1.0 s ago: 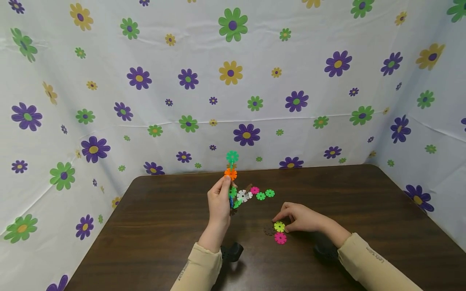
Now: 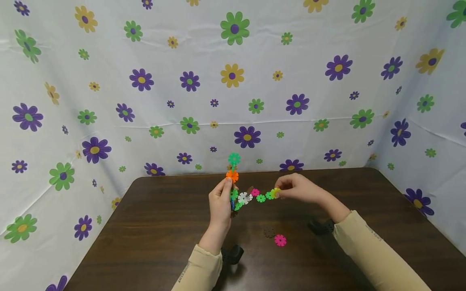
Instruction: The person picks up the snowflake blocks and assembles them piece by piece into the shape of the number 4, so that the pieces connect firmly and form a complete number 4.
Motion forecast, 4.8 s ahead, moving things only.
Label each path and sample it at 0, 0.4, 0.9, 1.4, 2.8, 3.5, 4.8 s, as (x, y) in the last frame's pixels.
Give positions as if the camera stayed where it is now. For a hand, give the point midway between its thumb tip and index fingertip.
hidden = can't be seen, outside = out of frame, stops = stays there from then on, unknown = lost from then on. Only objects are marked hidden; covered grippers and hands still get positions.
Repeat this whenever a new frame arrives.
yellow snowflake block: (275, 193) (267, 175) (260, 179) (256, 183) stops
right hand: (276, 196) (266, 177) (260, 182) (256, 185) (254, 188) (250, 187) (268, 227)

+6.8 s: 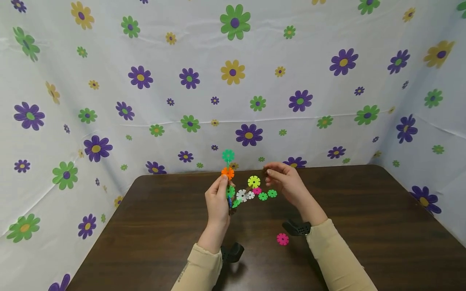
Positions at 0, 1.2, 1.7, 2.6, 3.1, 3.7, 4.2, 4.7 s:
brown snowflake block: (267, 172) (262, 174) (257, 174) stops
right hand: (266, 171) (263, 173) (259, 173) stops

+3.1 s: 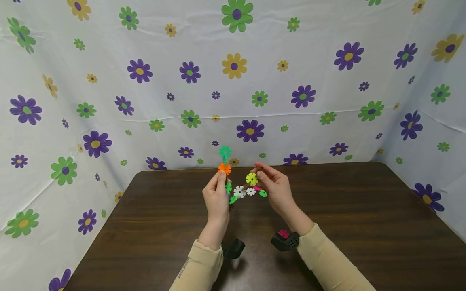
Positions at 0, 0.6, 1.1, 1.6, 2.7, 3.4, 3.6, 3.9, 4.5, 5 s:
multicolored snowflake block assembly: (229, 187) (229, 187) (228, 186) (229, 186) (235, 176) (237, 170) (236, 171) (235, 171) stops
yellow snowflake block: (252, 179) (252, 179) (251, 178) (255, 178) (262, 172) (264, 170) (264, 170) (263, 170) (258, 173) (258, 172)
brown snowflake block: (256, 171) (256, 171) (256, 171) (258, 171) (267, 166) (270, 164) (269, 164) (270, 164) (264, 167) (264, 167)
left hand: (226, 177) (226, 178) (225, 175) (225, 175) (238, 174) (247, 177) (246, 179) (245, 182) (250, 176) (250, 176)
right hand: (256, 169) (256, 168) (256, 168) (259, 167) (268, 161) (273, 158) (272, 158) (271, 158) (266, 161) (264, 163)

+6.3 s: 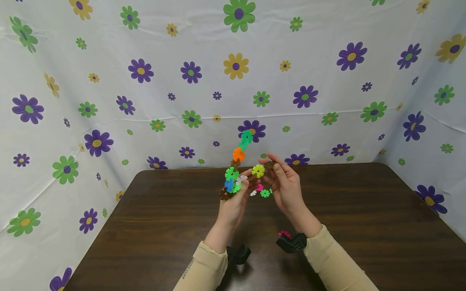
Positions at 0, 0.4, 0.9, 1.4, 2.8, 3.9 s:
right hand: (271, 159) (269, 161) (269, 163) (270, 161) (270, 162) (265, 166)

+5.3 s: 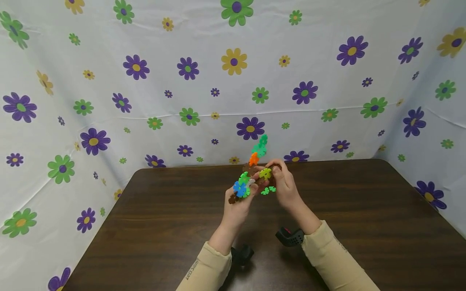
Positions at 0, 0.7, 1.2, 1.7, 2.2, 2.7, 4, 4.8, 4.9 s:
multicolored snowflake block assembly: (245, 177) (242, 176) (230, 171) (229, 169) (226, 168) (226, 169) (230, 170) stops
yellow snowflake block: (266, 173) (264, 172) (256, 169) (255, 170) (252, 170) (252, 170) (255, 173) (255, 176) (257, 177)
brown snowflake block: (272, 173) (271, 172) (266, 165) (265, 168) (263, 167) (263, 168) (265, 171) (266, 175) (267, 175)
pink snowflake block: (283, 233) (283, 233) (283, 233) (283, 233) (284, 235) (283, 194) (275, 170) (275, 173) (276, 174)
left hand: (258, 180) (256, 178) (247, 174) (246, 175) (243, 175) (243, 175) (245, 176) stops
right hand: (271, 167) (269, 166) (279, 169) (284, 230) (281, 238) (280, 198) (272, 169) stops

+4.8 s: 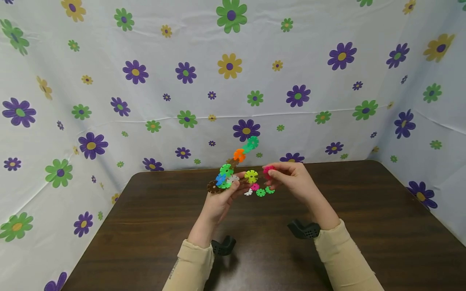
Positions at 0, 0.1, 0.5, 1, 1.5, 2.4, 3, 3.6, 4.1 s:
green snowflake block: (270, 190) (270, 190) (270, 190) (270, 190) (270, 190) (267, 190) (251, 187) stops
right hand: (267, 172) (266, 171) (266, 168) (273, 169) (272, 187) (267, 192) (251, 188) (253, 189) (254, 191)

